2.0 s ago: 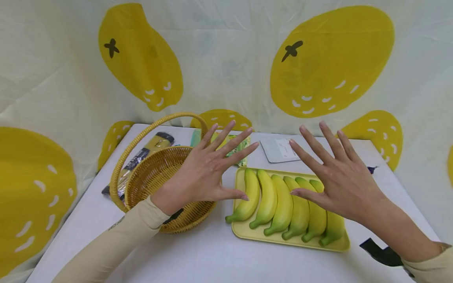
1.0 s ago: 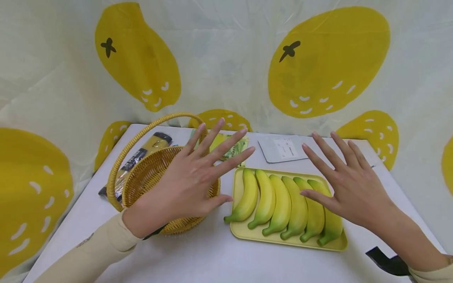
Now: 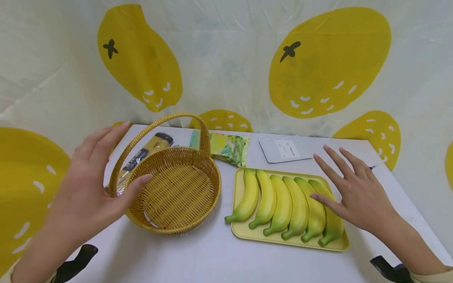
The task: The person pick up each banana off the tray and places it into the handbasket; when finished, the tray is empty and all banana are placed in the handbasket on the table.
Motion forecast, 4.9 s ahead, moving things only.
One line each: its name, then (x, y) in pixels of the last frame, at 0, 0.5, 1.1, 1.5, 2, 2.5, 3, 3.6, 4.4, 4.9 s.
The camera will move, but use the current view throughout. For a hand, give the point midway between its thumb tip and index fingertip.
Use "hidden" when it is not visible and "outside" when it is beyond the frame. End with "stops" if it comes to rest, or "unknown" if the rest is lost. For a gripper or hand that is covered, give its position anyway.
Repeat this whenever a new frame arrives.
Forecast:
yellow banana with green tips: (333, 218) (333, 218) (333, 218) (333, 218) (328, 204) (328, 200) (327, 200) (330, 195) (330, 193) (324, 185)
left hand: (146, 152) (123, 167) (123, 175) stops
right hand: (321, 178) (320, 182) (328, 189) (329, 194) (329, 197) (327, 195) (326, 195) (333, 193) (334, 190) (328, 180)

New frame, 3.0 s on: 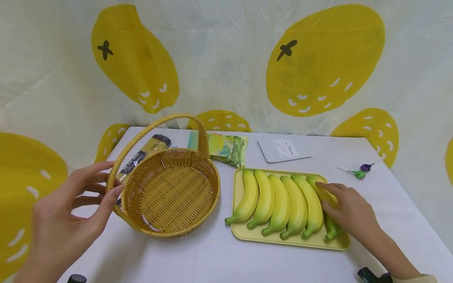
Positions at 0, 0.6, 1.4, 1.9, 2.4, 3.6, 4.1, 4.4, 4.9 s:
yellow banana with green tips: (330, 200) (334, 195) (336, 193) (331, 184) (314, 175) (251, 162) (226, 168) (208, 169) (188, 162)
right hand: (326, 194) (333, 191) (334, 188) (327, 178) (309, 169) (246, 158) (220, 166) (204, 167) (184, 160)

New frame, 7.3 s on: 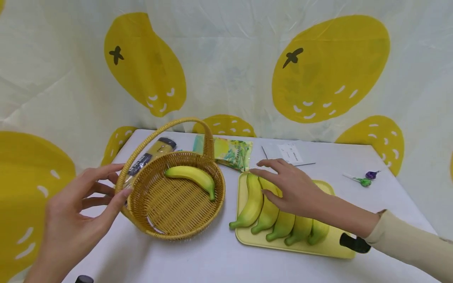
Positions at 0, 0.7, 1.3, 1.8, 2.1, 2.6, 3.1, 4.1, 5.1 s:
yellow banana with green tips: (320, 226) (320, 226) (317, 201) (319, 204) (317, 204) (318, 204) (322, 203) (323, 194) (290, 178)
right hand: (261, 182) (313, 191) (315, 197) (316, 200) (314, 199) (317, 199) (318, 200) (320, 189) (289, 174)

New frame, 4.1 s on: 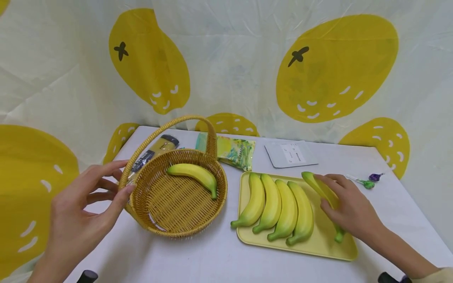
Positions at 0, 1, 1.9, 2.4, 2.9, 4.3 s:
yellow banana with green tips: (329, 197) (300, 181) (262, 177) (235, 175) (209, 172) (182, 182)
right hand: (323, 190) (293, 175) (255, 173) (232, 172) (210, 171) (181, 182)

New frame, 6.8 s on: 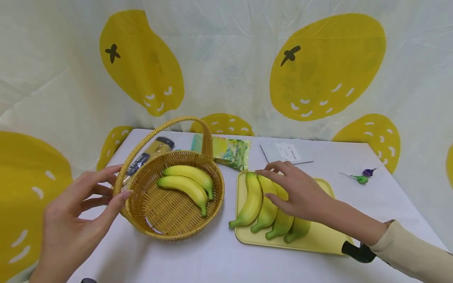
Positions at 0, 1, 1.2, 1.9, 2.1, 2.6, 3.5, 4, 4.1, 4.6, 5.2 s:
yellow banana with green tips: (301, 226) (301, 226) (302, 206) (303, 208) (304, 208) (306, 205) (309, 197) (308, 185) (306, 184) (297, 178) (282, 175)
right hand: (265, 186) (294, 194) (295, 196) (299, 199) (301, 199) (304, 197) (307, 191) (303, 179) (301, 178) (292, 174) (276, 170)

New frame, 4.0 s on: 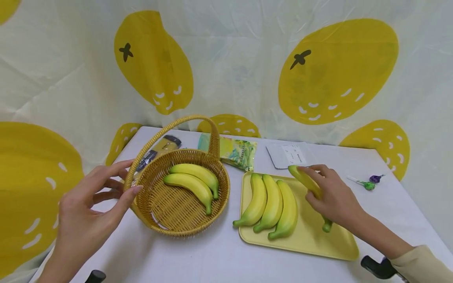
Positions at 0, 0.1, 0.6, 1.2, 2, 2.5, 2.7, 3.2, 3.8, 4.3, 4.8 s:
yellow banana with green tips: (314, 188) (312, 187) (304, 181) (290, 177) (253, 175) (222, 170) (210, 172) (193, 172) (173, 181) (169, 186) (169, 195)
right hand: (309, 182) (306, 181) (298, 176) (282, 171) (248, 171) (221, 170) (209, 171) (190, 170) (171, 175) (167, 185) (164, 193)

